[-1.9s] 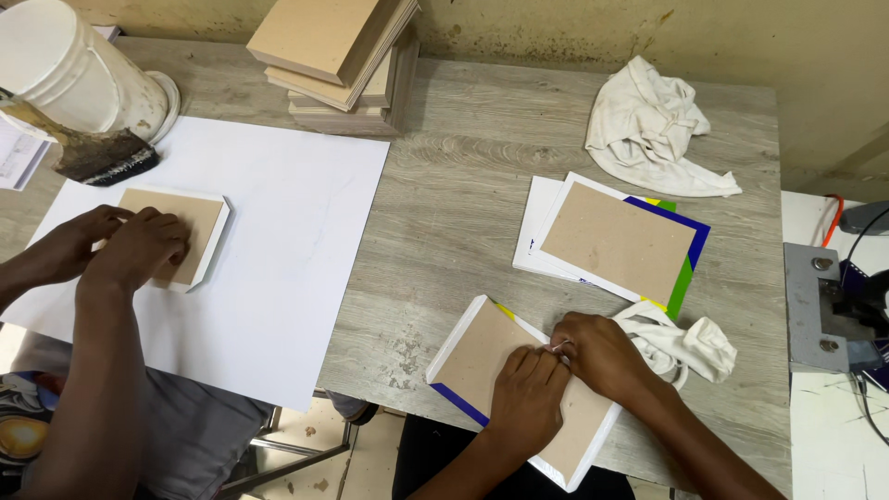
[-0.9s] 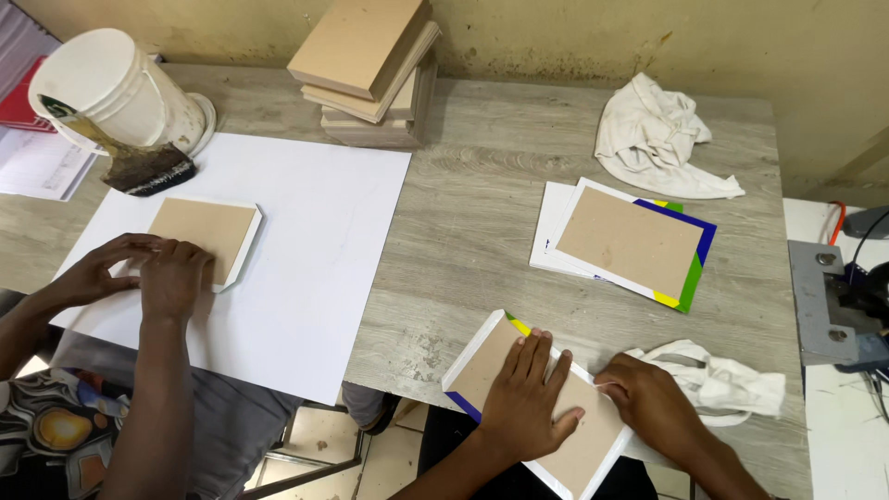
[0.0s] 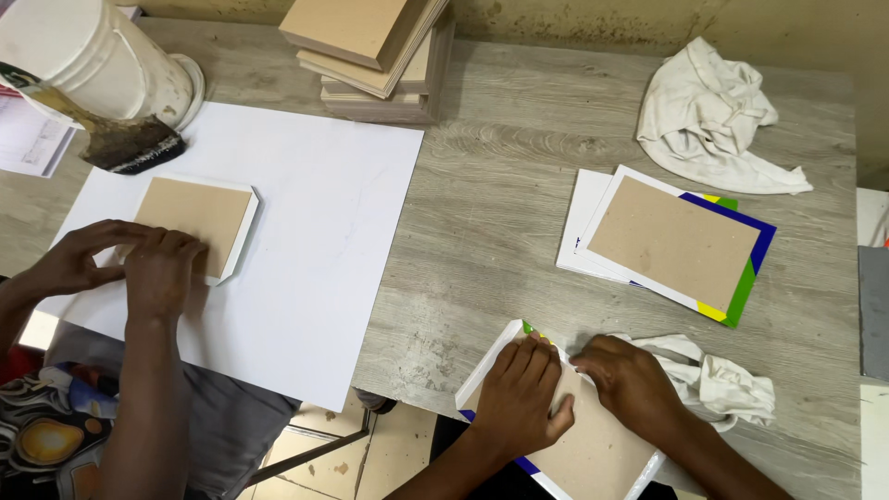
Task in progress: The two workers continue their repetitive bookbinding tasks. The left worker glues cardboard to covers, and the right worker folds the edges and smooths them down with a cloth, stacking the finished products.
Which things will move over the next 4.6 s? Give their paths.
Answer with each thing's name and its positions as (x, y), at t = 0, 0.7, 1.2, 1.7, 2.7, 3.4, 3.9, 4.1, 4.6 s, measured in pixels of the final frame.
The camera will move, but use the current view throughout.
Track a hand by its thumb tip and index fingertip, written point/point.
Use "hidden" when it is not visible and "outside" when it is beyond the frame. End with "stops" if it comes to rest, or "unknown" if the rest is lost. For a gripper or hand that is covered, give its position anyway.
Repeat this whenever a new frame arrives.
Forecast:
cardboard cover with blue, green and white edges: (563, 421) (562, 424) (568, 434) (544, 427) outside outside outside (649, 493) outside
stringy white rag: (708, 379) (684, 347) (840, 424) (821, 426) stops
left hand: (570, 404)/(558, 362) (544, 392)/(542, 376) (501, 448)/(502, 449) (509, 463)/(506, 438) (542, 496)/outside (595, 474)/(580, 491) outside/(621, 488) (559, 491)/outside (594, 499)/(610, 461)
right hand: (586, 372)/(574, 375) (595, 373)/(584, 384) (704, 408)/(687, 382) (536, 367)/(524, 377) (560, 485)/(538, 476) (580, 494)/outside (711, 404)/(694, 420) (737, 397)/(716, 409) outside/(585, 483)

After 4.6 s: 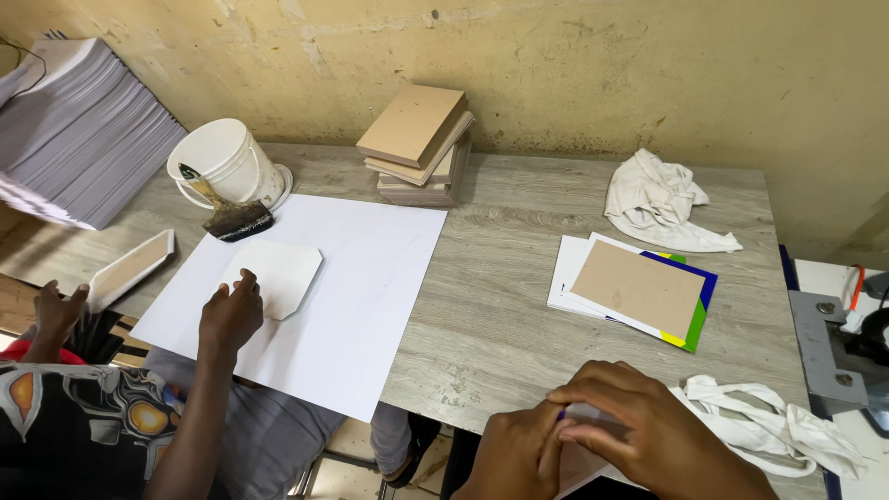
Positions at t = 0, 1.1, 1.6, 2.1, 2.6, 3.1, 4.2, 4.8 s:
cardboard cover with blue, green and white edges: (583, 451) (510, 488) (526, 464) (535, 439) (563, 411) (562, 413) (517, 428) (518, 438)
stringy white rag: (771, 424) (771, 424) (771, 424) (771, 424) (771, 424) (771, 424) (615, 360) (603, 351)
left hand: (562, 436)/(573, 409) (549, 436)/(530, 454) (507, 396)/(489, 421) (503, 370)/(482, 395) (535, 361)/(524, 333) (570, 378)/(557, 338) (527, 413)/(548, 397) (521, 413)/(543, 407)
right hand: (563, 446)/(549, 408) (563, 441)/(551, 433) (603, 412)/(588, 395) (611, 410)/(604, 423) (601, 349)/(589, 339) (577, 383)/(578, 348) (537, 374)/(538, 376) (531, 360)/(535, 365)

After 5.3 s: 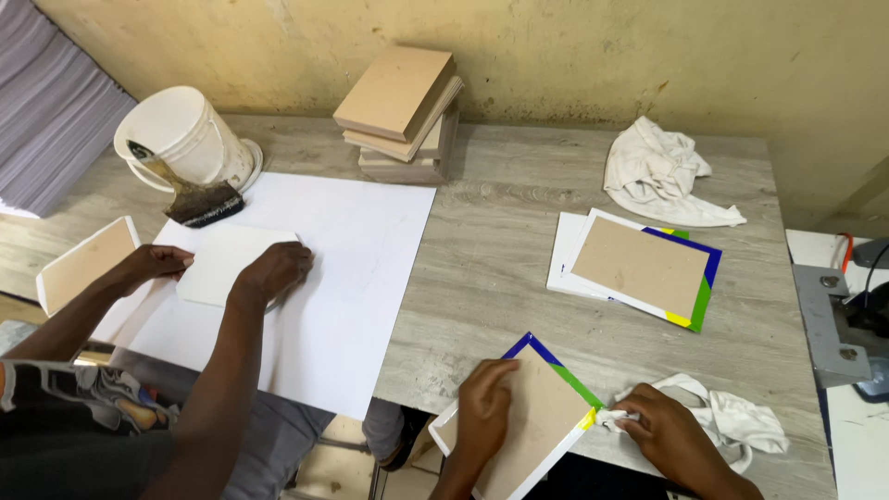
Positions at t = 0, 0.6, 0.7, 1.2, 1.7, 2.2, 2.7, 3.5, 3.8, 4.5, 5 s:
cardboard cover with blue, green and white edges: (518, 419) (546, 436) (584, 453) (632, 488) (659, 491) outside (596, 466) (578, 490) outside (552, 468) (575, 477)
stringy white rag: (711, 419) (746, 416) stops
left hand: (502, 396)/(521, 370) (491, 449)/(481, 445) (514, 445)/(509, 457) (529, 458)/(526, 473) (562, 449)/(554, 466) (574, 474)/(595, 480) (532, 450)/(551, 451) (584, 485)/(575, 477) (566, 479)/(580, 481) (506, 423)/(491, 457) (527, 435)/(532, 460)
right hand: (618, 430)/(613, 425) (519, 441)/(509, 408) (501, 450)/(500, 443) (545, 471)/(537, 471) (567, 461)/(570, 471) (591, 489)/outside (665, 417)/(648, 430) (570, 479)/(590, 485) (564, 472)/(560, 477) (610, 427)/(589, 418) (626, 455)/(611, 469)

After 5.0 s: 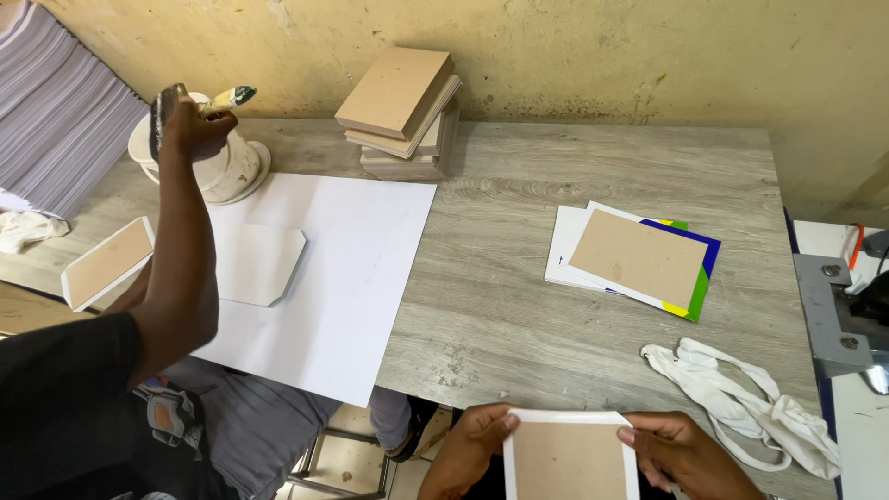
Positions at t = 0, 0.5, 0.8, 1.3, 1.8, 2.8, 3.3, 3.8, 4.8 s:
cardboard cover with blue, green and white edges: (569, 461) (569, 441) (559, 376) (545, 387) (513, 401) (513, 402) (510, 400) (519, 389) (633, 287)
stringy white rag: (743, 403) (743, 403) (743, 403) (743, 403) (752, 404) (613, 334) (680, 407) (786, 425) (757, 425)
left hand: (522, 420)/(527, 444) (539, 400)/(548, 372) (555, 333)/(546, 310) (575, 354)/(583, 316) (537, 393)/(574, 376) (522, 389)/(543, 384) (528, 383)/(544, 384) (451, 366)/(453, 353) (548, 292)/(562, 287)
right hand: (621, 441)/(606, 455) (619, 389)/(613, 388) (610, 336)/(605, 327) (581, 363)/(596, 338) (665, 358)/(676, 347) (541, 328)/(544, 335) (585, 398)/(596, 406) (704, 405)/(696, 420) (712, 310)/(705, 296)

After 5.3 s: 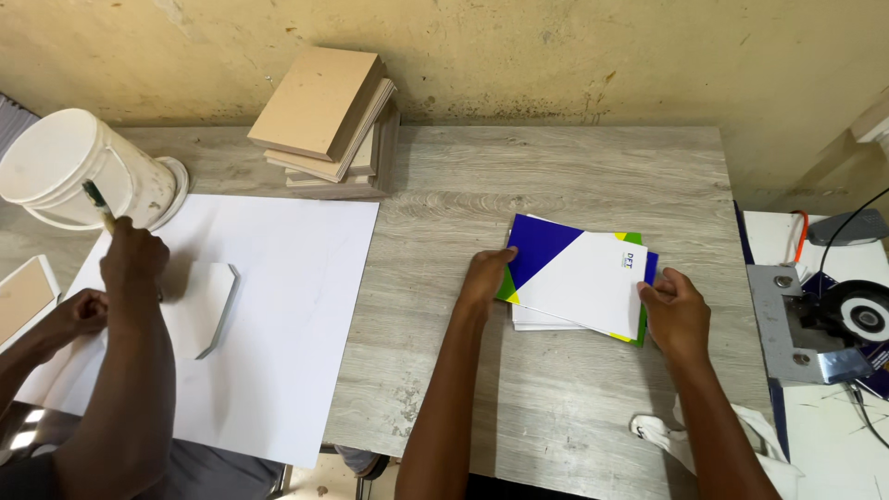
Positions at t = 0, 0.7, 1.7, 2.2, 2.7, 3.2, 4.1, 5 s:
stack of finished covers: (576, 289) (508, 391) (511, 438) (512, 434) outside outside (514, 453) (524, 461)
left hand: (519, 258)/(522, 263) (443, 433)/(414, 355) (446, 454)/(451, 447) (445, 448)/(452, 449) outside (510, 499)/outside (473, 457)/(464, 434) (508, 465)/(472, 459)
right hand: (642, 292)/(668, 279) (557, 415)/(600, 336) (576, 419)/(567, 411) (592, 408)/(571, 418) (607, 411)/(594, 429) (519, 477)/outside (555, 460)/(548, 436) (566, 442)/(554, 454)

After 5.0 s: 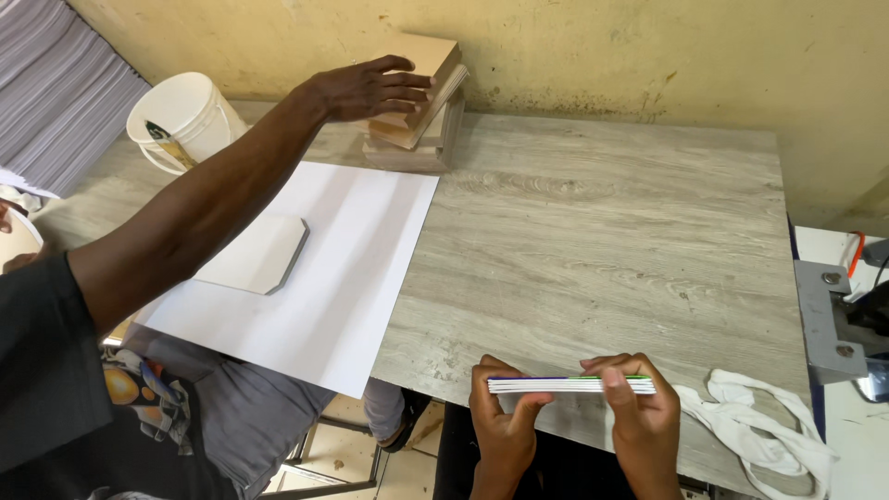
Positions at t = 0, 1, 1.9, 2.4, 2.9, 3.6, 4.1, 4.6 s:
stack of finished covers: (571, 385) (561, 382) (566, 378) (565, 375) (535, 393) (591, 379) stops
left hand: (552, 395)/(520, 387) (527, 382)/(511, 386) (550, 384)/(515, 381) (510, 378)/(517, 396) (435, 356)/(450, 379) (512, 370)/(524, 360) (509, 369)/(518, 388) (511, 368)/(528, 369)
right hand: (611, 374)/(597, 390) (516, 379)/(551, 335) (569, 371)/(613, 364) (614, 358)/(613, 366) (588, 431)/(589, 409) (634, 410)/(658, 365) (657, 378)/(653, 400) (704, 370)/(649, 381)

